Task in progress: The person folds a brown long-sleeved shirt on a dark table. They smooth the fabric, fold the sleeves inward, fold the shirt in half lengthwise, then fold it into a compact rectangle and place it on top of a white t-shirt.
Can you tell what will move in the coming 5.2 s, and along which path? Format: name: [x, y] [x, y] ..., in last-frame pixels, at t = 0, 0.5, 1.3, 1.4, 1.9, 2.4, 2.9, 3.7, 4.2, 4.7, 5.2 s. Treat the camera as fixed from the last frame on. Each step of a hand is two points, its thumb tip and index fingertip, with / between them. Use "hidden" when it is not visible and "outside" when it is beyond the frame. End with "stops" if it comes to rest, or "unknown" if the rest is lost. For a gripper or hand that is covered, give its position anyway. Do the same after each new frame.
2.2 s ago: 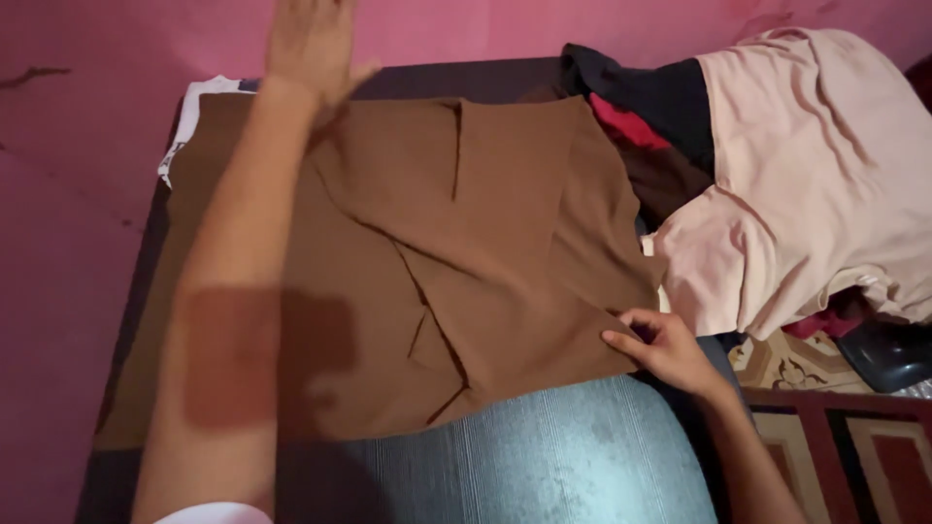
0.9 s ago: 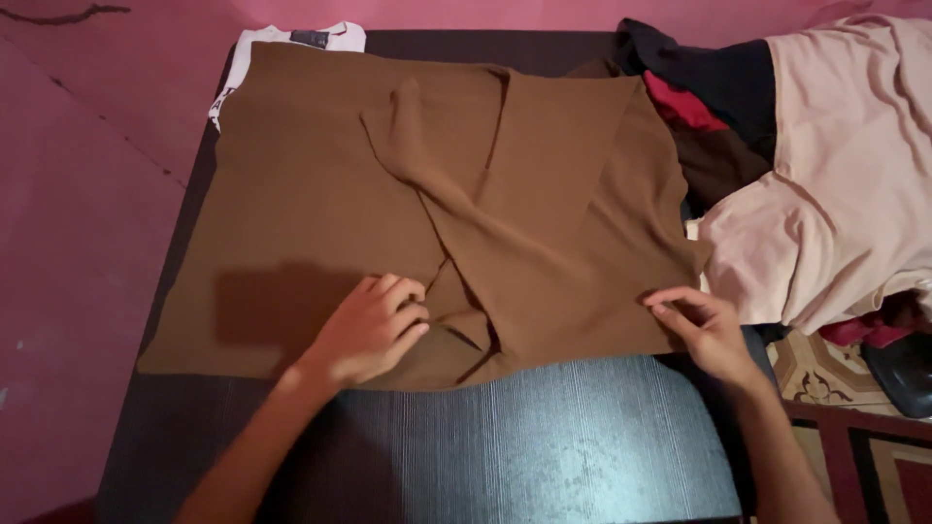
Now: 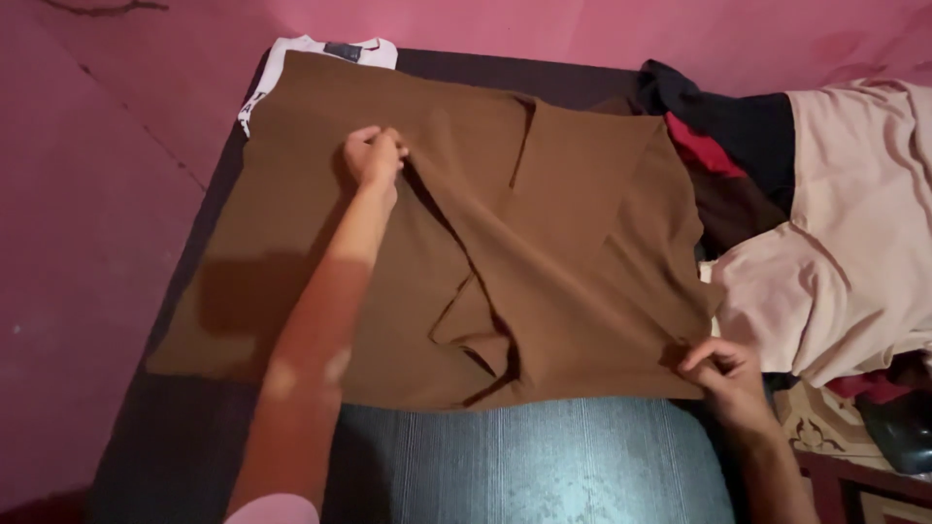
brown long-sleeved shirt: [449, 233] [459, 235] [462, 245] [458, 245] [463, 250] [458, 256] [471, 250] [463, 239] [466, 238] [464, 255] [451, 247]
left hand: [396, 141]/[381, 130] [488, 399]/[471, 382] [528, 430]/[516, 421] [523, 427]/[518, 445] [456, 354]/[462, 332] [439, 334]/[440, 330] [479, 311]/[471, 278] [460, 269]/[442, 240] [512, 173]/[499, 170] [563, 129]/[537, 119] [557, 105]/[544, 99]
right hand: [683, 362]/[685, 366] [684, 398]/[677, 393] [697, 404]/[696, 376] [701, 405]/[700, 385] [697, 413]/[693, 415] [686, 379]/[687, 381] [580, 281]/[601, 274] [576, 284]/[596, 272] [575, 288]/[594, 276] [580, 301]/[596, 293] [585, 301]/[595, 282]

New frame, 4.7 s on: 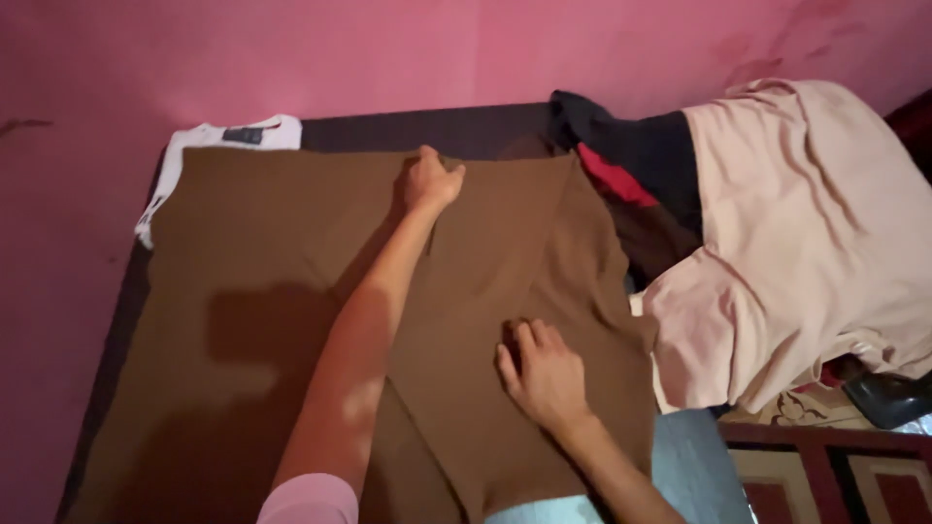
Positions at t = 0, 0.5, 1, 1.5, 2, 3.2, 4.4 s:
brown long-sleeved shirt: [382, 323] [368, 316] [376, 324] [375, 335] [364, 334] [383, 434] [374, 452]
left hand: [460, 169]/[434, 161] [455, 140]/[441, 136] [388, 262]/[384, 249] [340, 392]/[322, 392] [233, 432]/[197, 402] outside [246, 377]/[232, 349]
right hand: [500, 352]/[516, 338] [502, 354]/[511, 329] [495, 360]/[512, 333] [489, 358]/[513, 337] [501, 352]/[530, 324] [552, 474]/[562, 408] [583, 315]/[596, 318]

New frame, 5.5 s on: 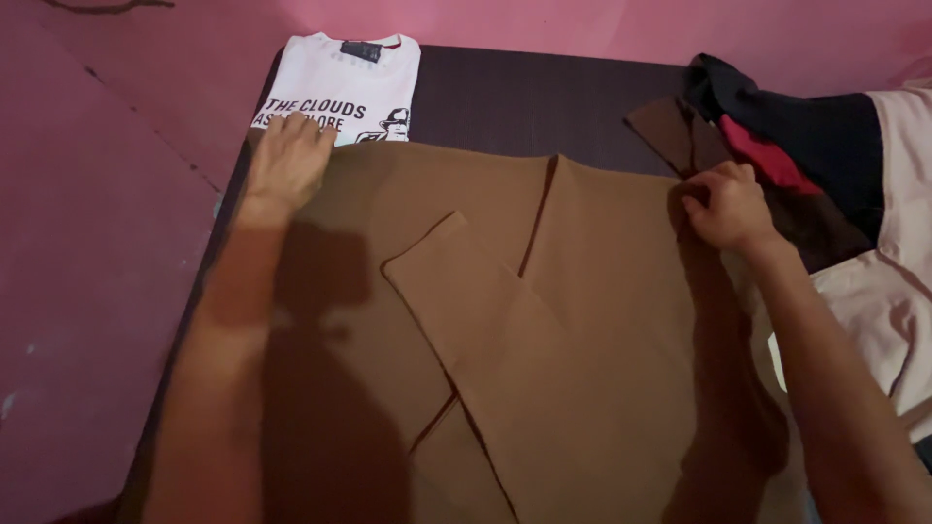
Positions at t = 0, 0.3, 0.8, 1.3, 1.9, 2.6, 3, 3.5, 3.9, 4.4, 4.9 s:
brown long-sleeved shirt: [473, 357] [488, 346] [505, 301] [492, 333] [484, 349] [487, 341] [488, 340] [480, 338] [480, 344] [483, 345] [490, 292]
left hand: [310, 159]/[324, 141] [294, 136]/[301, 129] [282, 70]/[281, 60] [241, 160]/[229, 161] [231, 292]/[241, 279] [558, 264]/[557, 216] [551, 272]/[543, 221] [395, 243]/[361, 203] [315, 245]/[276, 216] [442, 336]/[425, 282] [447, 281]/[429, 233]
right hand: [689, 201]/[690, 182] [710, 181]/[710, 167] [767, 138]/[767, 124] [791, 225]/[796, 219] [752, 332]/[749, 312] [562, 254]/[576, 211] [564, 256]/[583, 218] [662, 257]/[693, 226] [682, 264]/[700, 248] [601, 343]/[631, 290] [601, 285]/[627, 237]

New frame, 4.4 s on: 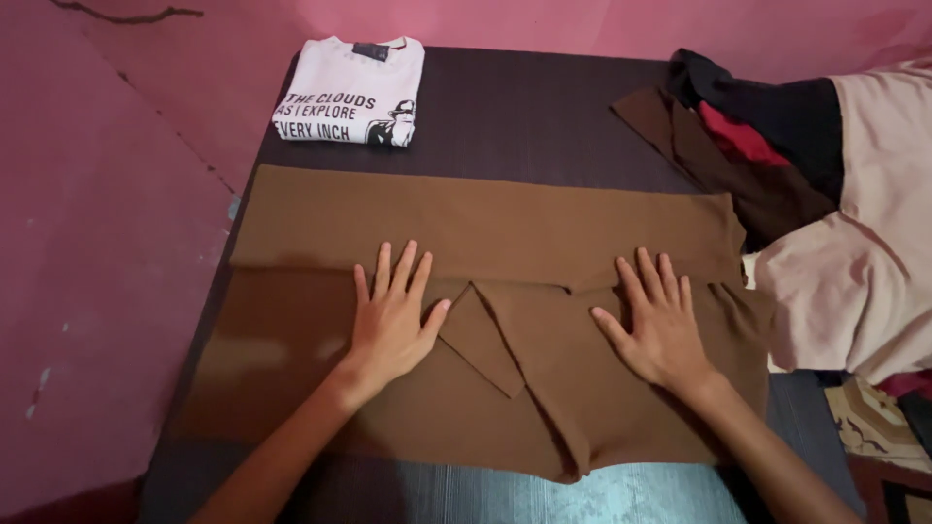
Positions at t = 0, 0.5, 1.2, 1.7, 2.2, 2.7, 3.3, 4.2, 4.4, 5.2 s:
brown long-sleeved shirt: [484, 314] [489, 268] [483, 259] [485, 265] [479, 280] [490, 291] [492, 334] [497, 275] [495, 265] [489, 258]
left hand: [446, 306]/[429, 258] [449, 257]/[431, 214] [449, 252]/[430, 211] [391, 319]/[364, 265] [314, 426]/[320, 359] [232, 401]/[247, 391] [187, 420]/[203, 411] [213, 234]/[220, 234] [239, 217]/[235, 222] [346, 221]/[345, 217]
right hand: [593, 309]/[620, 262] [591, 258]/[614, 215] [592, 253]/[613, 212] [633, 333]/[646, 280] [676, 426]/[679, 367] [751, 416]/[737, 400] [770, 442]/[774, 442] [781, 291]/[774, 283] [758, 266]/[760, 267] [677, 264]/[684, 250]

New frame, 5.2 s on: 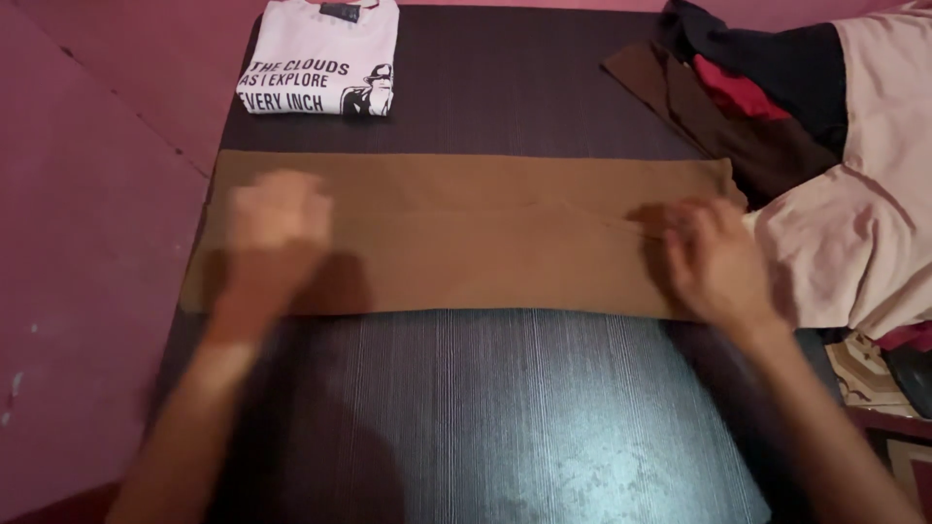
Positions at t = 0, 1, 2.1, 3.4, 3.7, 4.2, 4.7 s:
brown long-sleeved shirt: [473, 233] [482, 240] [473, 240] [444, 198] [448, 196] [508, 234] [510, 237]
left hand: [318, 199]/[317, 195] [398, 288]/[377, 237] [341, 279]/[305, 240] [339, 280]/[299, 257] [364, 291]/[314, 265] [405, 330]/[395, 302] [405, 341]/[406, 304]
right hand: [669, 231]/[676, 216] [608, 308]/[628, 247] [608, 293]/[619, 271] [480, 248]/[478, 217] [502, 240]/[496, 221] [580, 204]/[587, 197] [579, 204]/[592, 178]

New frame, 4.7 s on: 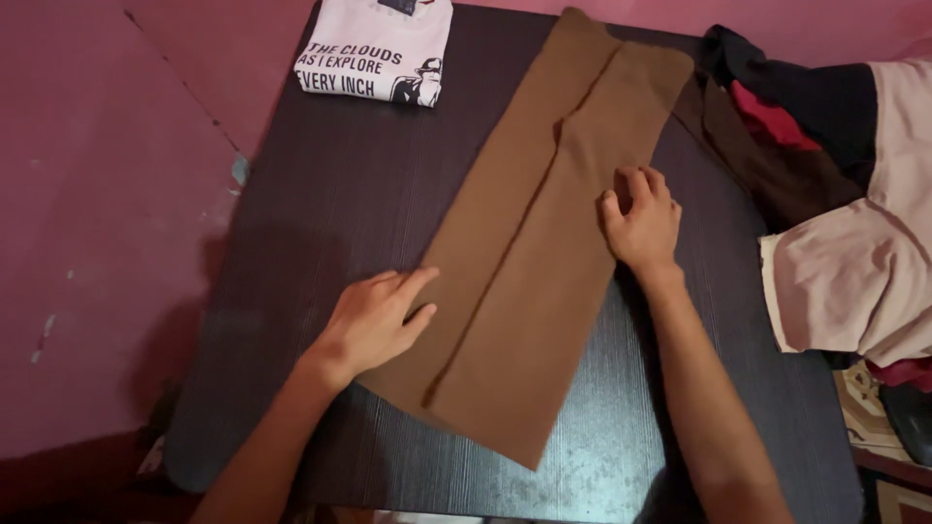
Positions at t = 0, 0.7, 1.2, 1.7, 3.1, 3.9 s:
brown long-sleeved shirt: [536, 221] [563, 232] [566, 224] [585, 207] [588, 206] [575, 201]
left hand: [429, 308]/[432, 273] [495, 389]/[504, 368] [534, 386]/[550, 322] [561, 400]/[579, 319] [588, 429]/[589, 420] [557, 419]/[570, 407]
right hand: [605, 196]/[620, 173] [631, 182]/[636, 157] [557, 247]/[574, 214] [584, 296]/[592, 244] [591, 350]/[590, 299] [629, 424]/[616, 411]

